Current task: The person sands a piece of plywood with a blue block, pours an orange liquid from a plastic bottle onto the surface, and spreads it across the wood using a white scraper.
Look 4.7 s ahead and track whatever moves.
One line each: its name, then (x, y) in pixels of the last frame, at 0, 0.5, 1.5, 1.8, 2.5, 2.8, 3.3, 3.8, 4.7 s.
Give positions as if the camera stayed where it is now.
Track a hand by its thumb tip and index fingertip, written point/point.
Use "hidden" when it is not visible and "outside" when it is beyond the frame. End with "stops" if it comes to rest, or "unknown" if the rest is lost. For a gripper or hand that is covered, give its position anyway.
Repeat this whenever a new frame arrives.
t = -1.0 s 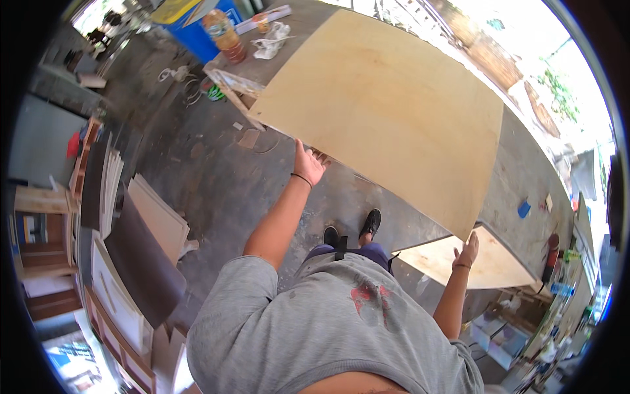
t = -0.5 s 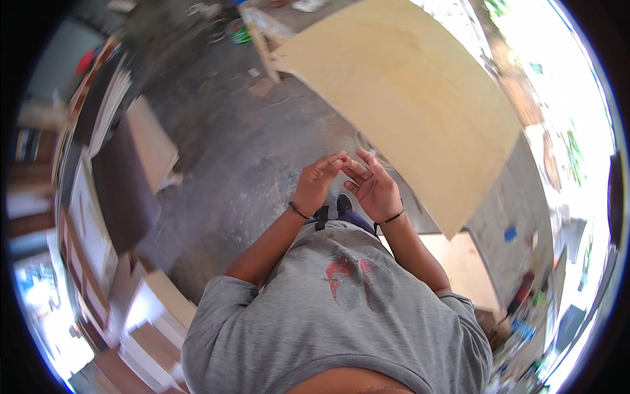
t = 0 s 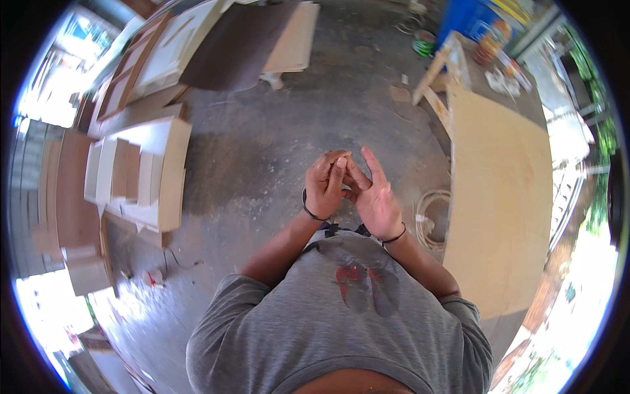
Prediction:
dark brown laminate sheet with pale underside: (236, 47) (236, 47) (236, 47) (236, 47) (236, 47) (236, 47) (236, 47) (236, 47) (238, 26)
left hand: (340, 160)/(346, 156) (205, 161)/(213, 155) (152, 152)/(155, 152) (142, 132)/(147, 134) (136, 101)/(139, 102) (144, 84)/(144, 87) (151, 68)/(151, 74) (158, 87)/(160, 89) (170, 100)/(173, 105)
right hand: (395, 182)/(365, 149) (234, 125)/(214, 139) (144, 159)/(145, 140) (135, 125)/(142, 116) (132, 84)/(142, 88) (135, 89)/(144, 74) (164, 52)/(165, 58) (175, 57)/(175, 62) (205, 53)/(209, 56)

